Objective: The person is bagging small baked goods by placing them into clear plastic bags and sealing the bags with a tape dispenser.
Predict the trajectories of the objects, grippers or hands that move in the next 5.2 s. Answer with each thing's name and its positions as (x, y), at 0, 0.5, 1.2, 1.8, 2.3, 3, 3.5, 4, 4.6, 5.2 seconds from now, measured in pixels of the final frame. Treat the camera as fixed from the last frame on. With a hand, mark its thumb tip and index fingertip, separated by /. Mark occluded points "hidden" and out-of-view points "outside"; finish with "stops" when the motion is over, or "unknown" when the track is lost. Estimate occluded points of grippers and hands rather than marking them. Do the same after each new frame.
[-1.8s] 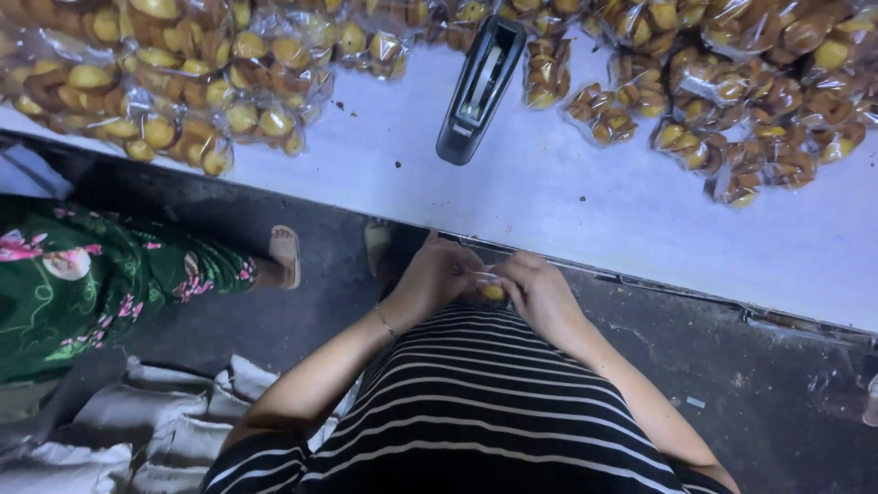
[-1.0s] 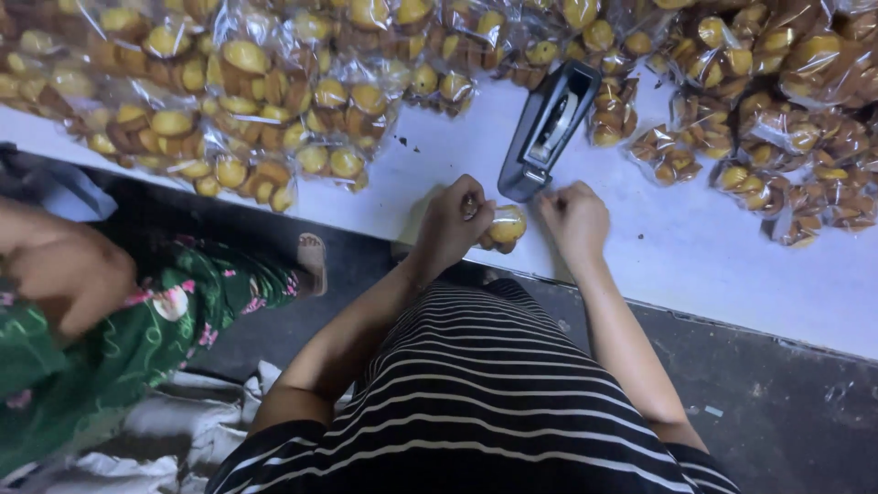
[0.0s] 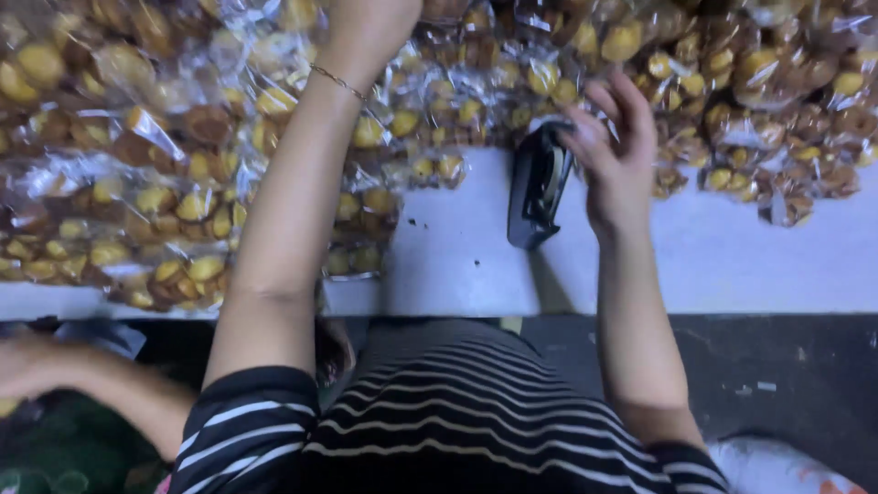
clear bag of small cakes: hidden (583, 331) (621, 358) (541, 300) (505, 262) hidden hidden hidden hidden hidden
clear bag of small cakes: hidden hidden hidden hidden hidden hidden (583, 344) (627, 378) (583, 354) (530, 296)
left hand: (485, 87)/(490, 55) (573, 286)/(570, 284) (627, 346)/(614, 327) (532, 279)/(517, 280) (500, 230)/(493, 222) unknown
right hand: (587, 126)/(623, 78) (596, 316)/(590, 313) (625, 344)/(628, 324) (546, 239)/(554, 216) (538, 239)/(528, 242) (693, 158)/(725, 128) (606, 320)/(609, 315) (652, 374)/(640, 363) (598, 342)/(596, 320) (549, 244)/(561, 247)

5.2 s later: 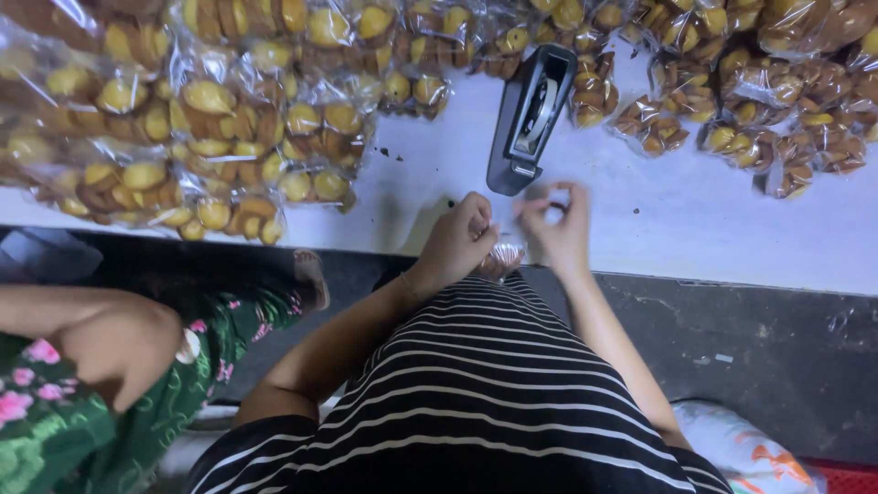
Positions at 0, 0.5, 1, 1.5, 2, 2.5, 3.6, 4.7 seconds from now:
clear bag of small cakes: (502, 255) (489, 212) (503, 208) hidden hidden hidden hidden hidden
clear bag of small cakes: hidden hidden hidden outside (590, 309) (575, 304) (479, 220) hidden
left hand: (496, 234)/(488, 222) (483, 183)/(489, 164) (505, 163)/(509, 148) outside (614, 253)/(597, 243) (587, 285)/(589, 275) (475, 197)/(467, 194) outside
right hand: (529, 203)/(541, 207) (518, 198)/(518, 201) (484, 220)/(514, 176) (726, 121)/(752, 97) (600, 289)/(633, 243) (575, 266)/(586, 244) (529, 194)/(540, 202) (617, 188)/(631, 153)

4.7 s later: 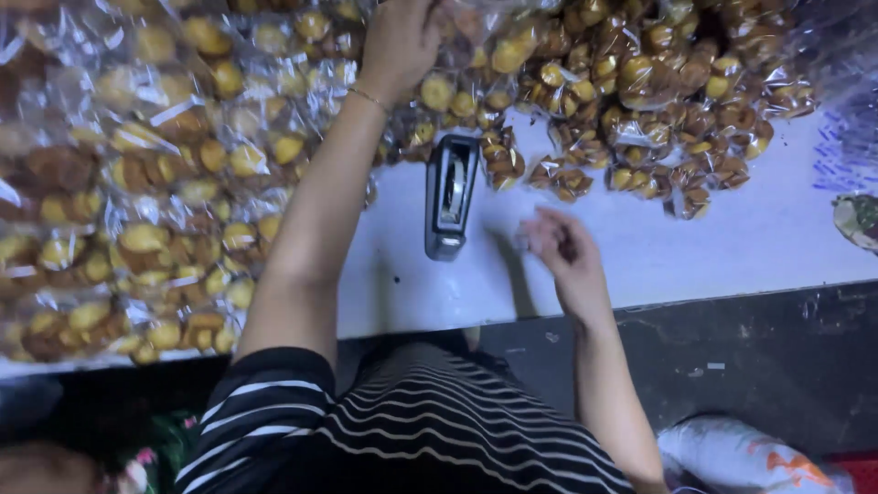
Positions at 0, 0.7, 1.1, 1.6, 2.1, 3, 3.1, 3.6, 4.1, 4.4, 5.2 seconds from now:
clear bag of small cakes: (483, 38) (534, 351) (517, 361) (490, 340) (426, 277) hidden hidden hidden hidden hidden hidden
clear bag of small cakes: hidden hidden hidden hidden hidden hidden (463, 66) (496, 352) (515, 360) (502, 370) (437, 286)
left hand: (448, 32)/(453, 11) (531, 340)/(525, 325) (521, 347)/(515, 337) (488, 324)/(475, 313) (413, 258)/(403, 260) (396, 64)/(411, 53) (422, 66)/(431, 63) (491, 301)/(494, 288) (516, 351)/(510, 336) (507, 363)/(494, 340) (424, 270)/(410, 272)
right hand: (530, 239)/(538, 205) (528, 321)/(521, 314) (522, 347)/(521, 320) (488, 313)/(494, 326) (467, 249)/(473, 250) (575, 158)/(609, 136) (520, 159)/(548, 128) (512, 361)/(506, 344) (507, 330)/(513, 310) (512, 363)/(506, 356) (452, 242)/(464, 249)

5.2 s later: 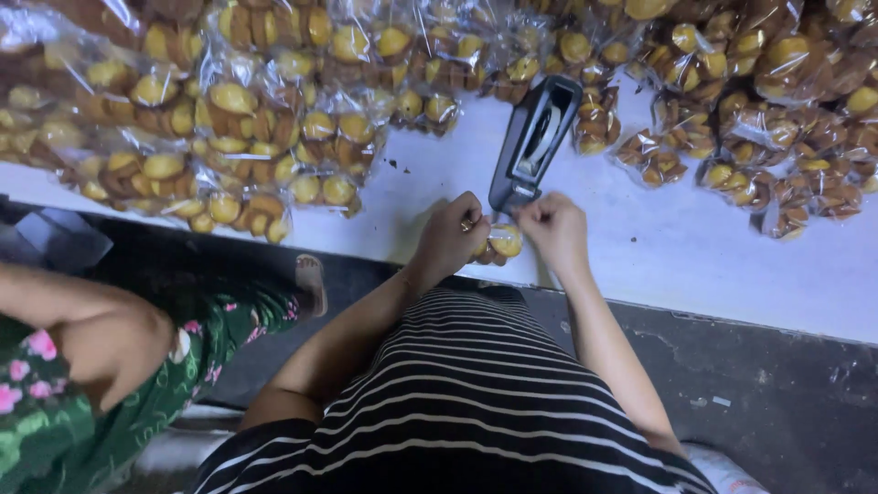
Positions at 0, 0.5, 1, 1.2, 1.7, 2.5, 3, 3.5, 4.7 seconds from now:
clear bag of small cakes: (498, 243) (535, 204) hidden hidden hidden hidden hidden hidden hidden
clear bag of small cakes: hidden hidden outside (690, 96) (523, 336) (470, 300) (430, 269) (442, 275) (532, 257)
left hand: (489, 224)/(475, 222) (524, 191)/(522, 186) outside (647, 70)/(662, 64) (526, 303)/(516, 301) (465, 279)/(463, 253) (436, 252)/(439, 245) (439, 266)/(436, 263) (525, 243)/(525, 235)
right hand: (523, 203)/(533, 214) (534, 191)/(550, 184) (701, 137)/(739, 117) (673, 159)/(708, 124) (517, 318)/(518, 307) (482, 277)/(477, 274) (443, 250)/(447, 230) (446, 262)/(448, 272) (538, 243)/(536, 227)

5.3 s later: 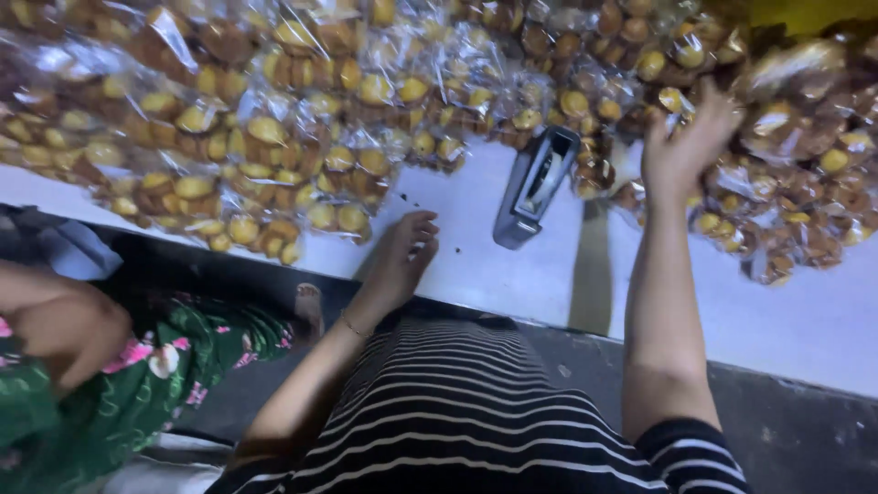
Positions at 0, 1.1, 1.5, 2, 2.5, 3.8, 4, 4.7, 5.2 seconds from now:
clear bag of small cakes: hidden (545, 284) (558, 351) (540, 366) (526, 334) (718, 118) hidden hidden hidden
clear bag of small cakes: hidden hidden hidden hidden hidden hidden (350, 36) (546, 364) (567, 379)
left hand: (441, 247)/(440, 224) (544, 234)/(553, 239) (569, 339)/(560, 325) (543, 353)/(532, 325) (522, 314)/(509, 313) unknown
right hand: (664, 115)/(709, 84) (556, 294)/(565, 280) (569, 323)/(560, 315) (551, 355)/(544, 343) (528, 307)/(541, 320) (676, 182)/(718, 183) (520, 172)/(553, 130) (573, 344)/(570, 343) (571, 342)/(562, 330)

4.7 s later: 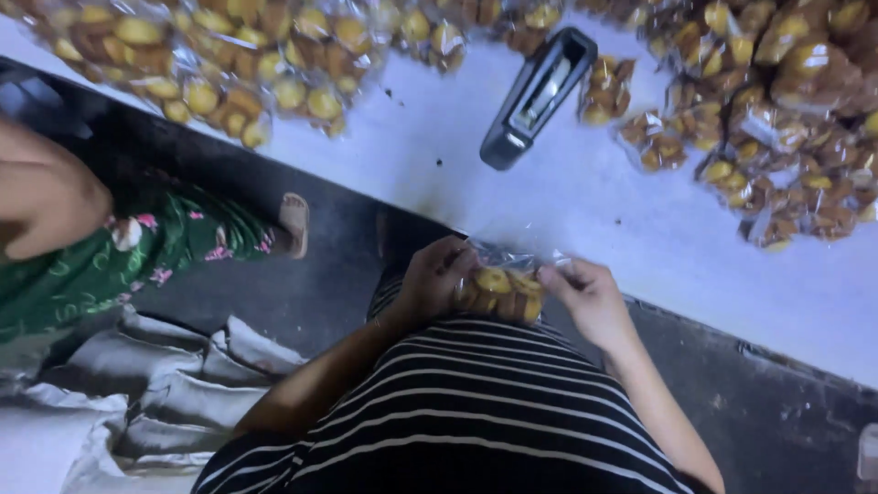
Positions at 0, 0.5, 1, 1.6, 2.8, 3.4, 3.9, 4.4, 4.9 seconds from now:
clear bag of small cakes: (501, 290) (519, 307) (489, 273) (451, 201) (702, 126) hidden hidden hidden hidden
clear bag of small cakes: hidden hidden hidden hidden hidden (453, 221) (513, 291) (492, 290) (468, 201)
left hand: (475, 255)/(472, 260) (524, 283)/(520, 268) (492, 264)/(483, 234) (453, 180)/(438, 178) outside (466, 149)/(460, 151) (524, 284)/(522, 272) (497, 284)/(494, 262) (465, 178)/(461, 173)
right hand: (532, 272)/(529, 271) (532, 271)/(526, 258) (496, 266)/(489, 252) (550, 134)/(543, 152) (663, 180)/(677, 153) (477, 201)/(492, 162) (525, 264)/(530, 236) (506, 277)/(505, 288) (534, 124)/(535, 138)

